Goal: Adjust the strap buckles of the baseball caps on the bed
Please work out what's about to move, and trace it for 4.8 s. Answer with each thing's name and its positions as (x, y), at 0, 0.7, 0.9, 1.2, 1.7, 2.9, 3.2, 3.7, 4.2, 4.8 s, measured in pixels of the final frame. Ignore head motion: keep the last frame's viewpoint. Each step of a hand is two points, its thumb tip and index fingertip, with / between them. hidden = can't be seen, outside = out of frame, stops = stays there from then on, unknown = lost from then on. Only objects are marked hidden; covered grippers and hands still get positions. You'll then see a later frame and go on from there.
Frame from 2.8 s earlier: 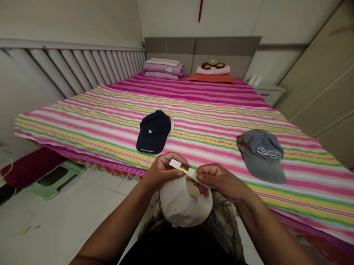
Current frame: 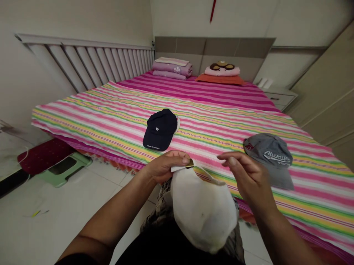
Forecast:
white CK baseball cap: (204, 210) (194, 209) (195, 208) (196, 207) (198, 197) (196, 173) (198, 173) (222, 157) (223, 146) (228, 138)
left hand: (191, 162)/(188, 166) (194, 165)/(193, 167) (196, 167)/(194, 169) (197, 168)/(193, 169) (197, 156)/(191, 161) (179, 150)/(186, 151) (182, 151)/(190, 150) (205, 137)/(211, 138) (209, 134)/(209, 134) (214, 133)/(213, 130)
right hand: (228, 158)/(220, 158) (202, 165)/(206, 176) (203, 167)/(209, 176) (206, 166)/(212, 176) (214, 161)/(208, 173) (220, 156)/(207, 158) (227, 167)/(213, 166) (239, 153)/(239, 152) (241, 155)/(243, 156) (241, 155)/(242, 159)

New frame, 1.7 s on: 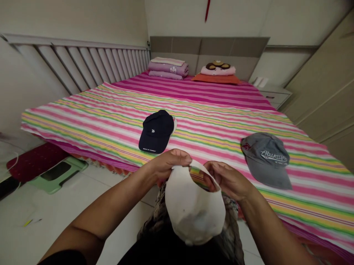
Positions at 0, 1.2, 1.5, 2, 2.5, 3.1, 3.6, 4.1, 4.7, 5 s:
white CK baseball cap: (195, 206) (194, 177) (195, 177) (219, 159) (221, 147) (225, 139) (226, 142) (228, 145) stops
left hand: (193, 161)/(188, 166) (176, 153)/(183, 153) (179, 153)/(187, 152) (202, 139)/(209, 139) (207, 135)/(207, 135) (211, 134)/(210, 131) (215, 141)/(212, 135) (216, 148)/(214, 140) (199, 161)/(200, 153) (168, 157)/(167, 155)
right hand: (211, 165)/(206, 178) (218, 158)/(204, 161) (225, 169)/(211, 168) (237, 154)/(237, 153) (238, 156)/(240, 157) (239, 156)/(239, 160) (240, 159)/(240, 155) (238, 162)/(242, 160) (221, 167)/(224, 161) (221, 168)/(224, 161)

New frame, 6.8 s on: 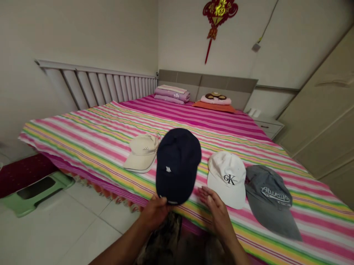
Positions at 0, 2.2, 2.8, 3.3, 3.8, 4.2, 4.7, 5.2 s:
navy baseball cap: (178, 165) (195, 227) (200, 247) (198, 255) outside outside outside outside
left hand: (167, 198)/(169, 184) (169, 176)/(179, 183) (162, 196)/(168, 195) (175, 202)/(184, 194) (181, 206)/(190, 198) (187, 223)/(195, 198) (187, 222)/(195, 209) (190, 218)/(196, 210)
right hand: (208, 195)/(202, 188) (232, 211)/(223, 208) (242, 241)/(233, 221) (241, 259)/(233, 239) (240, 258)/(220, 249) (234, 222)/(224, 238) (222, 223)/(215, 222) (210, 211)/(207, 222)

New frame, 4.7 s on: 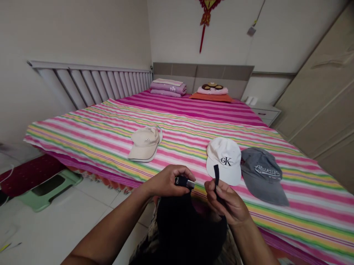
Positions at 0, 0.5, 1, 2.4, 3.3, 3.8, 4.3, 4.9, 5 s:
navy baseball cap: (191, 227) (190, 228) (187, 227) (182, 224) (181, 225) (180, 225) stops
left hand: (188, 192)/(194, 182) (190, 189)/(195, 183) (189, 190)/(195, 183) (184, 181)/(186, 174) (185, 184)/(188, 175) stops
right hand: (216, 188)/(210, 189) (206, 181)/(204, 190) (194, 181)/(197, 187) (194, 181)/(195, 197) (190, 180)/(193, 188) (190, 179)/(194, 188) (190, 179)/(195, 191) (188, 178)/(192, 187) (190, 178)/(193, 187)

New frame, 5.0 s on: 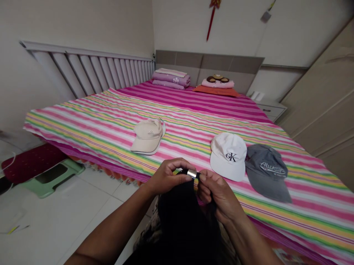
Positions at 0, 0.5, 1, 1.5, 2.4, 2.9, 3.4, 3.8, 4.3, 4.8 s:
left hand: (192, 179)/(194, 170) (191, 179)/(193, 170) (191, 180)/(195, 169) (192, 183)/(195, 164) (190, 183)/(193, 167) (190, 183)/(193, 166) (190, 184)/(193, 165) (189, 184)/(191, 156) (188, 166)/(192, 173) (189, 179)/(187, 182)
right hand: (199, 173)/(202, 182) (195, 174)/(199, 183) (195, 174)/(199, 184) (195, 176)/(198, 181) (196, 177)/(199, 183) (196, 175)/(198, 181) (196, 181)/(196, 187) (197, 183)/(195, 190) (195, 187)/(199, 193) (199, 189)/(197, 198)

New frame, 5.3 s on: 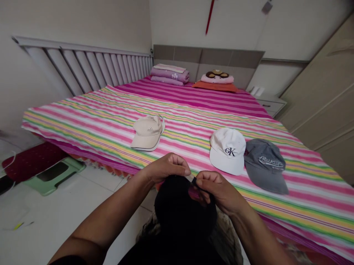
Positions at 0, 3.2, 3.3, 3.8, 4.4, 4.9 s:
navy baseball cap: (185, 208) hidden hidden (194, 186) (186, 176) (196, 137)

